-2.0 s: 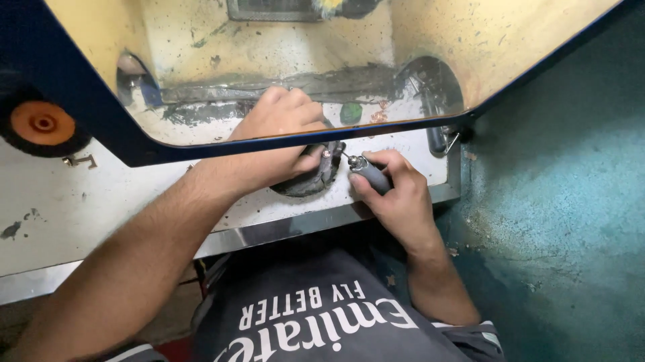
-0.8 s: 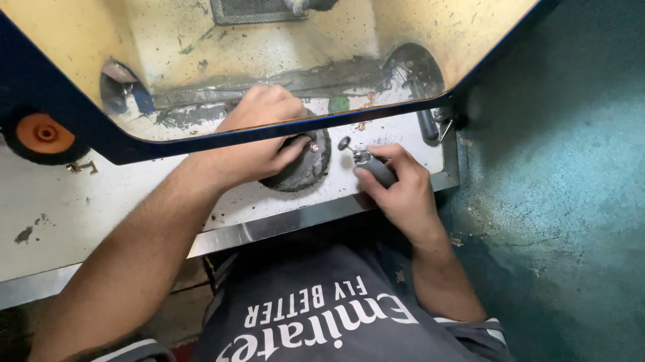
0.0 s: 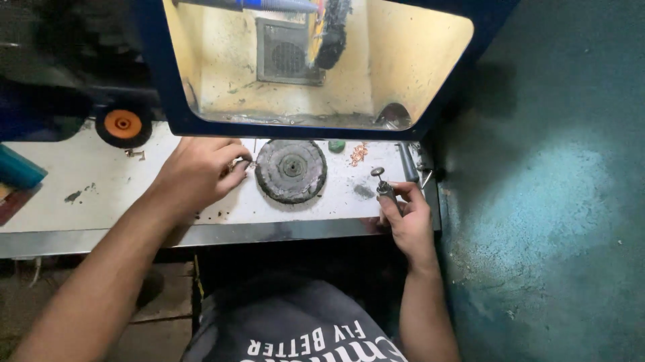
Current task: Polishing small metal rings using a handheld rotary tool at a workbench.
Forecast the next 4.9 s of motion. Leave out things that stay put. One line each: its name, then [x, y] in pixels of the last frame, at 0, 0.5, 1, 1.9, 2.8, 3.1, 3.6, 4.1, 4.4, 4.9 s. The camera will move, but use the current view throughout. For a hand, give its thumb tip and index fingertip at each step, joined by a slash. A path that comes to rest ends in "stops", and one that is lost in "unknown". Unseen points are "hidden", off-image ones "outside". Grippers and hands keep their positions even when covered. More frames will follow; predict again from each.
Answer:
grey handheld rotary tool: [388, 199] [409, 199] [406, 200] [376, 184] [363, 175] [368, 176] [368, 182] [350, 186] [345, 180] [341, 180]
left hand: [246, 166]/[247, 158] [340, 164]/[347, 150] [364, 145]/[362, 146] [322, 164]/[324, 162] [325, 169]/[328, 158] [313, 168]/[312, 159] [306, 158]/[301, 158] [306, 158]/[305, 155] [305, 154]/[305, 153] [310, 158]/[309, 153]
right hand: [382, 199]/[389, 187] [416, 187]/[410, 181] [413, 189]/[411, 182] [365, 182]/[382, 169] [349, 173]/[368, 166] [354, 173]/[374, 165] [355, 180]/[374, 172] [339, 187]/[354, 177] [341, 181]/[350, 173] [333, 182]/[343, 170]

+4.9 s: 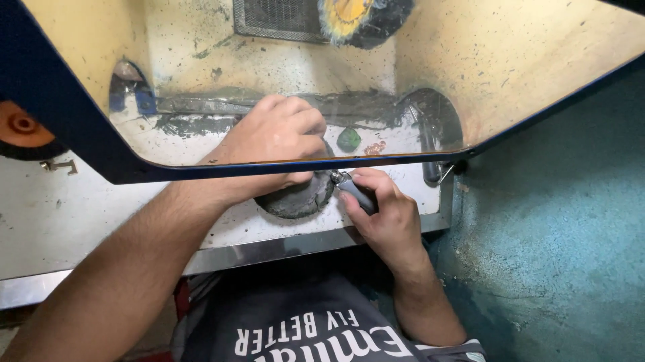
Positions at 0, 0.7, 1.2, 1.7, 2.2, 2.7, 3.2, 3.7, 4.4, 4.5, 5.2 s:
grey handheld rotary tool: [355, 192] [357, 197] [356, 194] [353, 197] [355, 198] [354, 194] [351, 193] [367, 186] [361, 187] [361, 187] [356, 192]
left hand: [315, 161]/[314, 152] [314, 163]/[313, 154] [315, 163]/[312, 153] [306, 175]/[314, 154] [307, 176]/[315, 154] [304, 166]/[309, 152] [304, 168]/[308, 151] [308, 158]/[314, 162] [308, 158]/[316, 161] [310, 158]/[317, 161] [313, 168]/[314, 155]

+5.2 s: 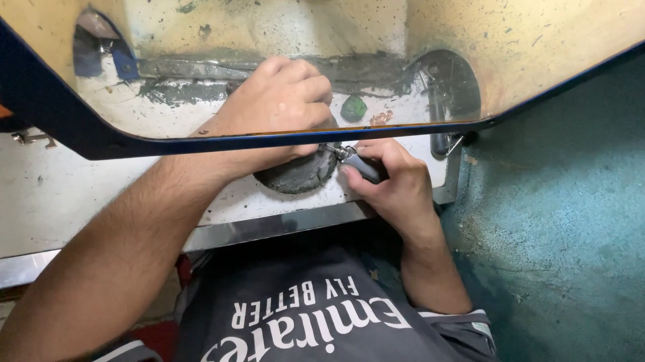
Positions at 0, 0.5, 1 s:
grey handheld rotary tool: [362, 165] [364, 165] [400, 173]
right hand: [346, 169]/[363, 153] [347, 169]/[365, 154] [389, 172]/[407, 161]

